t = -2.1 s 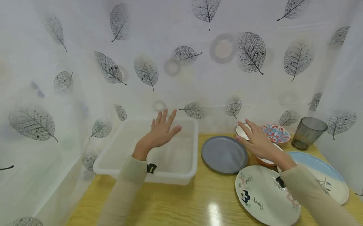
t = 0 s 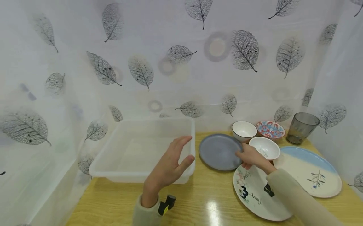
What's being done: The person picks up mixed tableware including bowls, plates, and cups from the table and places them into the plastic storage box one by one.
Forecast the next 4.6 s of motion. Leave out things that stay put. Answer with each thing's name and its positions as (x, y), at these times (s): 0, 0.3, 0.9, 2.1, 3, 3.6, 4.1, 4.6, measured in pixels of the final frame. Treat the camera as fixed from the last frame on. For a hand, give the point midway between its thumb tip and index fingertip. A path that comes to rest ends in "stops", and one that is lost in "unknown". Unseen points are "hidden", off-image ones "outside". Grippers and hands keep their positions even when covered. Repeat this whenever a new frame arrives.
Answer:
left hand: (193, 147) (198, 151) (205, 156) (206, 157) (203, 157) (202, 155) (205, 155) (203, 152)

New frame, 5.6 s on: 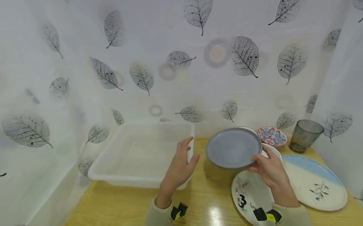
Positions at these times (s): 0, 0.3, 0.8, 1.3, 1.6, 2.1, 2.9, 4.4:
grey round plate: (234, 148) (236, 146) (236, 144) (230, 146) (227, 147) (223, 149) (218, 151) (202, 147)
left hand: (196, 145) (195, 145) (194, 145) (195, 145) (194, 144) (193, 146) (192, 149) (176, 144)
right hand: (254, 149) (257, 147) (258, 146) (252, 147) (250, 148) (246, 151) (241, 152) (228, 142)

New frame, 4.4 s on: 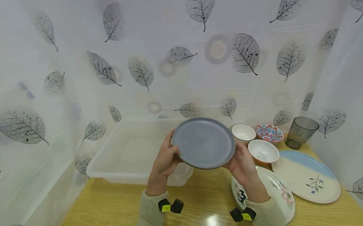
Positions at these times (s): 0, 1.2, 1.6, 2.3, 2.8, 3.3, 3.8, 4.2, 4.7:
grey round plate: (204, 143) (187, 138) (180, 136) (171, 135) (166, 133) (160, 134) (153, 134) (151, 135) (146, 136)
left hand: (177, 141) (163, 138) (157, 138) (149, 138) (144, 137) (139, 138) (133, 139) (132, 140) (128, 141)
right hand: (230, 139) (200, 153) (197, 154) (190, 152) (188, 153) (188, 155) stops

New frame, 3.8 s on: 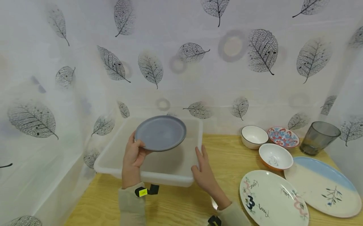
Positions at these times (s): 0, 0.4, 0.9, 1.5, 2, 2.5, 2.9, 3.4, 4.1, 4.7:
grey round plate: (161, 133) (158, 134) (154, 134) (147, 135) (145, 132) (143, 133) (144, 134) (144, 138) (143, 141) (144, 144)
left hand: (140, 137) (139, 138) (135, 139) (127, 137) (126, 131) (124, 129) (124, 127) (125, 131) (126, 132) (129, 133)

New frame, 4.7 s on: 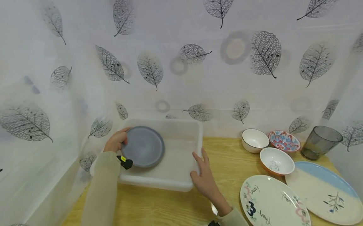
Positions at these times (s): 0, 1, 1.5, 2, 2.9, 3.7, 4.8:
grey round plate: (142, 147) (144, 150) (146, 151) (147, 152) (148, 154) stops

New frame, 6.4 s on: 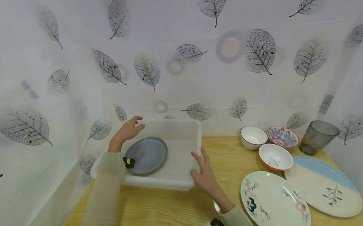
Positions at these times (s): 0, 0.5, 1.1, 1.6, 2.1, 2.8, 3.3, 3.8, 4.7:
left hand: (143, 121) (151, 120) (158, 123) (167, 133) (175, 139) (180, 142) (180, 142) (179, 143) (182, 144)
right hand: (192, 162) (192, 160) (194, 162) (194, 162) (194, 162) (196, 162) (204, 163) (232, 163) (271, 172)

